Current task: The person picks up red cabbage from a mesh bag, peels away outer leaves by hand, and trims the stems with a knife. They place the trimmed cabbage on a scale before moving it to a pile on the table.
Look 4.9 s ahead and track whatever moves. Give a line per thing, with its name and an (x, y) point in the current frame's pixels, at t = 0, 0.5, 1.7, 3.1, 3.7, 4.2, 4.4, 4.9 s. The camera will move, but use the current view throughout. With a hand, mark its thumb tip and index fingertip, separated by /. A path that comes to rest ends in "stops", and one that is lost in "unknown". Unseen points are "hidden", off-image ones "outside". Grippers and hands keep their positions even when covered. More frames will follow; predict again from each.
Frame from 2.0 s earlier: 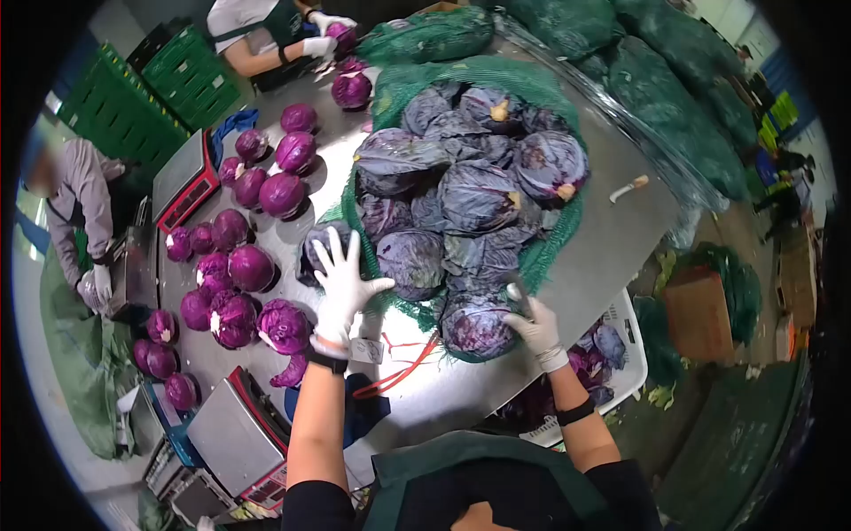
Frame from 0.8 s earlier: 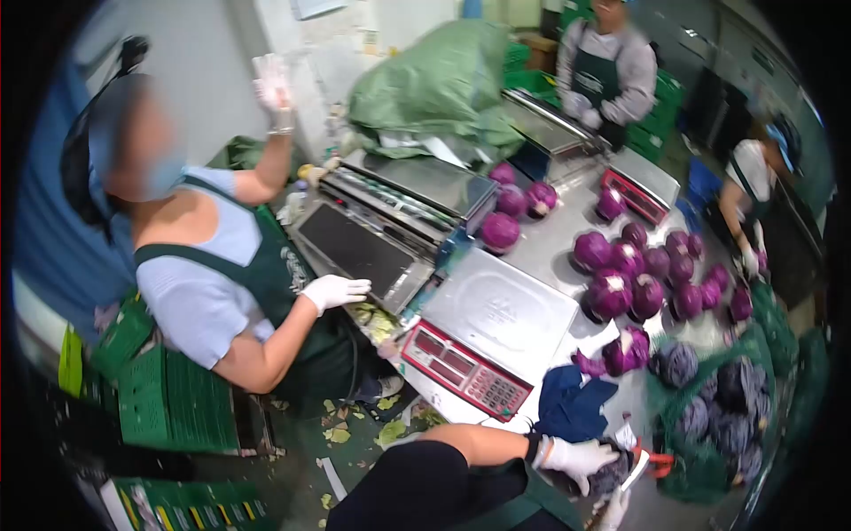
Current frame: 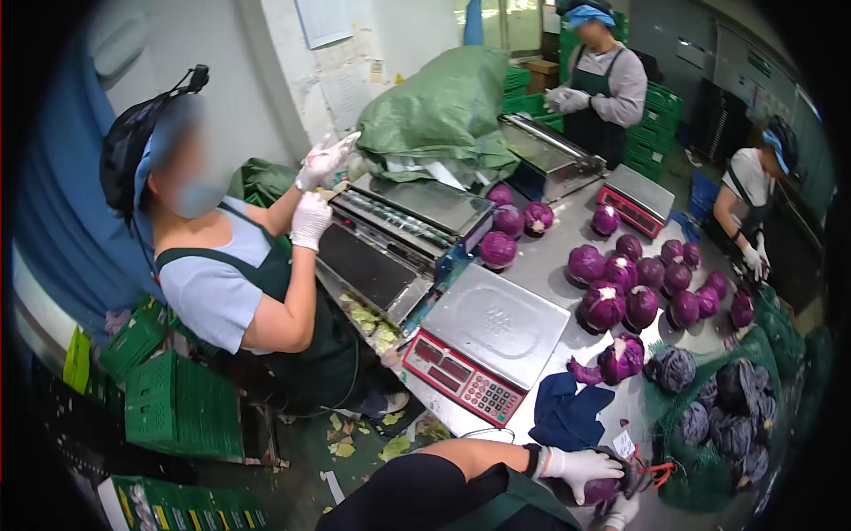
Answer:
red cabbage: (598, 481) (595, 472) (599, 484) (579, 487) (593, 482) (609, 469) (611, 469) (606, 457)
knife with wooden handle: (632, 478) hidden hidden (610, 517) (605, 505) (600, 493) (608, 524) (614, 497)
left hand: (571, 501)/(621, 471) (579, 493)/(602, 454) (574, 491)/(607, 474) (582, 486)/(594, 460) (597, 470)/(614, 458) (631, 451)/(627, 449) (622, 447)/(625, 444) (593, 479)/(619, 436)
right hand: (619, 484)/(635, 478) outside (600, 522)/(621, 512) (597, 521)/(591, 520) (597, 515)/(598, 518) (582, 503)/(587, 506) (593, 522)/(603, 523) (614, 462)/(617, 467)

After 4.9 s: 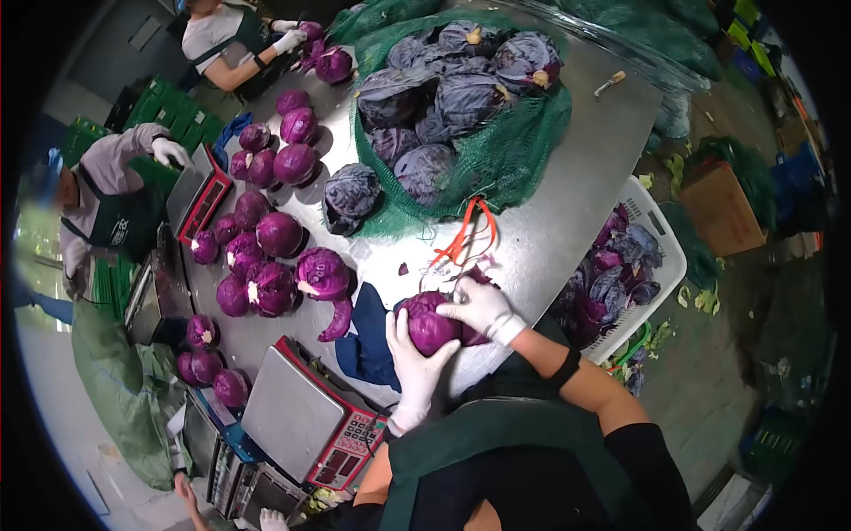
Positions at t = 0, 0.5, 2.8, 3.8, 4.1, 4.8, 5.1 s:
red cabbage: (429, 323) (410, 313) (360, 319) (265, 260) (248, 291) stops
red cabbage: (351, 195) (351, 195) (351, 195) (351, 195) (354, 191) (408, 249) (468, 329)
knife with wooden handle: (498, 286) (464, 277) (481, 265) (556, 268) (488, 246) (498, 250) (468, 296)
left hand: (455, 344)/(401, 313) (405, 319)/(376, 294) (327, 336)/(365, 309) (255, 259)/(257, 277) (345, 202)/(298, 170) (362, 261)/(364, 234) (442, 322)/(438, 310)
right hand: (441, 309)/(454, 291) (470, 299)/(476, 302) (491, 318)/(498, 306) (559, 295)/(557, 293) (496, 278)/(489, 270) (494, 281)/(495, 249) (470, 332)/(476, 302)

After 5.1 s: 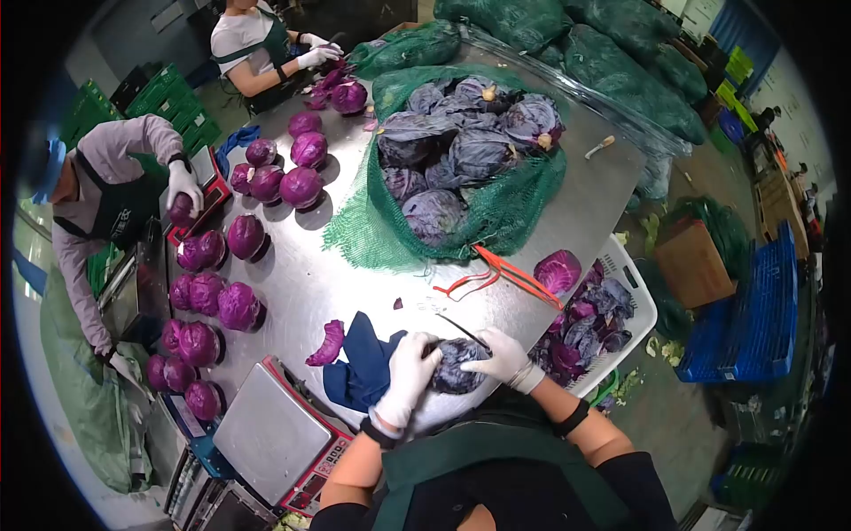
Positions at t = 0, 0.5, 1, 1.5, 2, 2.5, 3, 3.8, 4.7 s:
red cabbage: (455, 365) (457, 367) (444, 392) (452, 389) (456, 372) (456, 375) (445, 384) (446, 356) (477, 353)
knife with wooden handle: (464, 332) (478, 341) (478, 363) (479, 382) (482, 365) (485, 348) (489, 331) hidden hidden
left hand: (438, 354)/(435, 343) (467, 364)/(450, 343) (459, 417)/(422, 380) (468, 415)/(431, 372) (477, 392)/(454, 358) (470, 396)/(441, 352) (442, 410)/(420, 365) (444, 358)/(429, 338) (490, 378)/(464, 328)
right hand: (464, 365)/(472, 337) (476, 363)/(479, 342) (506, 335)/(504, 313) (485, 394)/(486, 391) (488, 372)/(479, 343) (500, 370)/(502, 342) (486, 348)/(484, 349) (519, 332)/(522, 329) (491, 352)/(495, 325)

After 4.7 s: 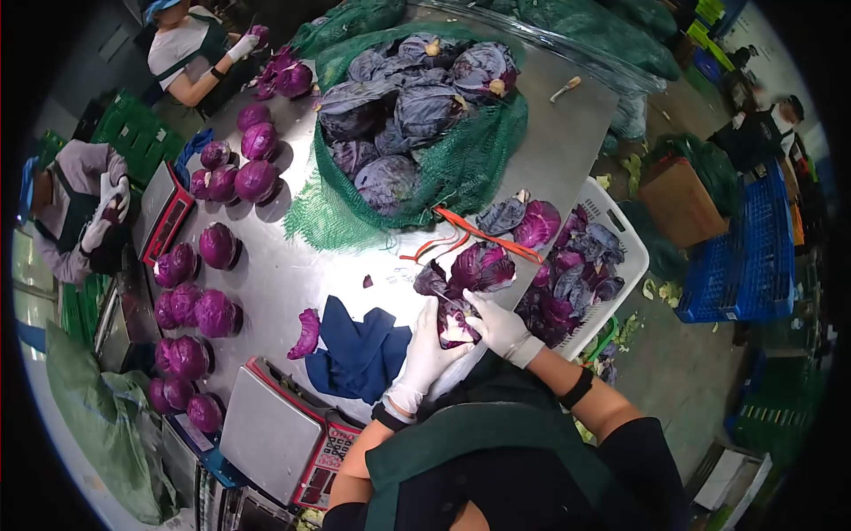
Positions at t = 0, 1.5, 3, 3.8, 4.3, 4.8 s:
red cabbage: (455, 323) (460, 322) (239, 301) stops
red cabbage: (428, 113) (428, 113) (428, 113) (431, 128) (450, 178) (440, 309)
left hand: (471, 348)/(434, 298) (461, 355)/(443, 301) (379, 253)/(383, 248) (414, 219)/(400, 192) (439, 209)/(418, 174) (456, 344)/(442, 307)
right hand: (468, 320)/(468, 290) (482, 287)/(489, 288) (493, 245)/(499, 241) (442, 116)/(456, 104) (453, 213)/(487, 158) (458, 331)/(463, 284)

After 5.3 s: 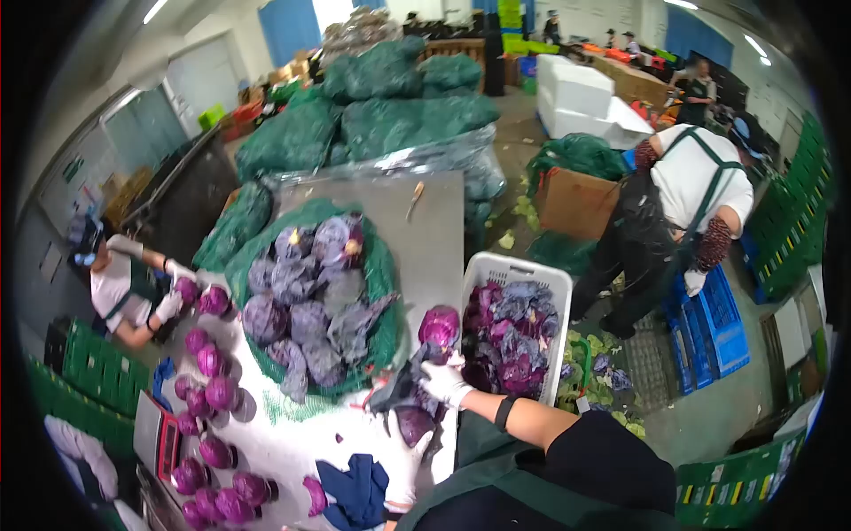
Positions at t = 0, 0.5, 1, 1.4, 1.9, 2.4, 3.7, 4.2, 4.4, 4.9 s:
red cabbage: (412, 422) (405, 459) (410, 453) (411, 454) (406, 435) (404, 436) (414, 430) (420, 432) (415, 442) (422, 437)
knife with wooden handle: hidden hidden hidden hidden hidden hidden (437, 408) (416, 413) (419, 409) (427, 399)
left hand: (431, 433)/(390, 411) (424, 464)/(383, 459) (428, 455)/(385, 452) (420, 464)/(382, 450) (423, 451)/(387, 426) (422, 444)/(377, 430) (417, 450)/(381, 438) (445, 445)/(399, 419) (432, 466)/(393, 434) (439, 458)/(397, 427)
right hand: (421, 380)/(423, 369) (431, 380)/(429, 365) (453, 450)/(454, 444) (450, 446)/(437, 437) (446, 411)/(429, 390) (443, 422)/(434, 403) (445, 426)/(437, 416) (430, 414)/(428, 412) (442, 391)/(447, 397) (434, 410)/(433, 409)

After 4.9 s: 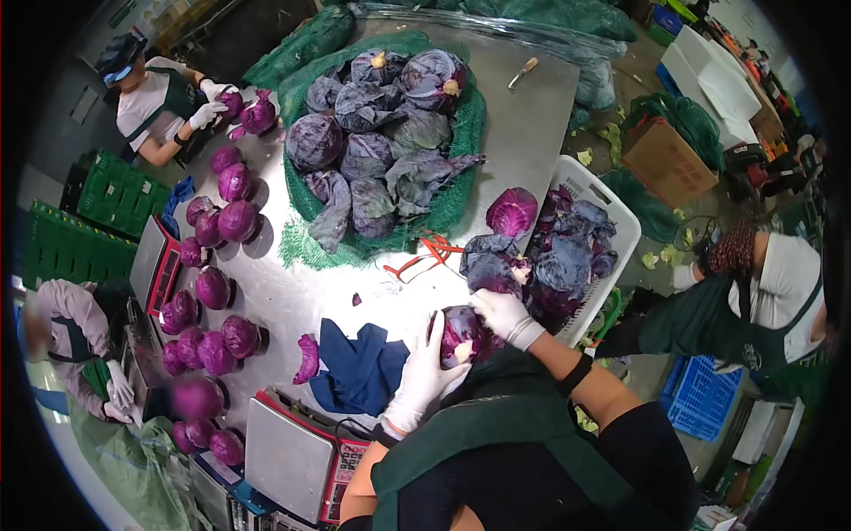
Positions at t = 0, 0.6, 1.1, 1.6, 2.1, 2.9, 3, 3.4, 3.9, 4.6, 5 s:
red cabbage: (460, 336) (454, 344) (473, 357) (456, 360) (420, 350) (263, 342) (218, 363) (179, 391) (179, 391) hidden hidden
red cabbage: (419, 182) (419, 182) (419, 182) (419, 182) (419, 182) (419, 182) (419, 182) (419, 182) (419, 182) (451, 219) (465, 277)
knife with wooden handle: (476, 290) (490, 280) (455, 330) (457, 316) (460, 299) (474, 271) (509, 256) (481, 189) hidden hidden hidden
left hand: (464, 365)/(435, 313) (464, 368)/(431, 318) (471, 377)/(453, 321) (454, 377)/(440, 328) (425, 364)/(394, 332) (267, 348)/(269, 329) (253, 345)/(220, 356) (219, 326)/(231, 303) (409, 264)/(396, 245) (445, 238)/(430, 219) (458, 324)/(447, 293)
right hand: (479, 307)/(476, 304) (499, 310)/(505, 312) (475, 351)/(479, 334) (492, 328)/(493, 326) (459, 331)/(451, 311) (487, 296)/(478, 282) (514, 283)/(507, 266) (473, 211)/(471, 186) (475, 236)/(476, 225) (488, 242)/(493, 214) (479, 250)/(474, 241)

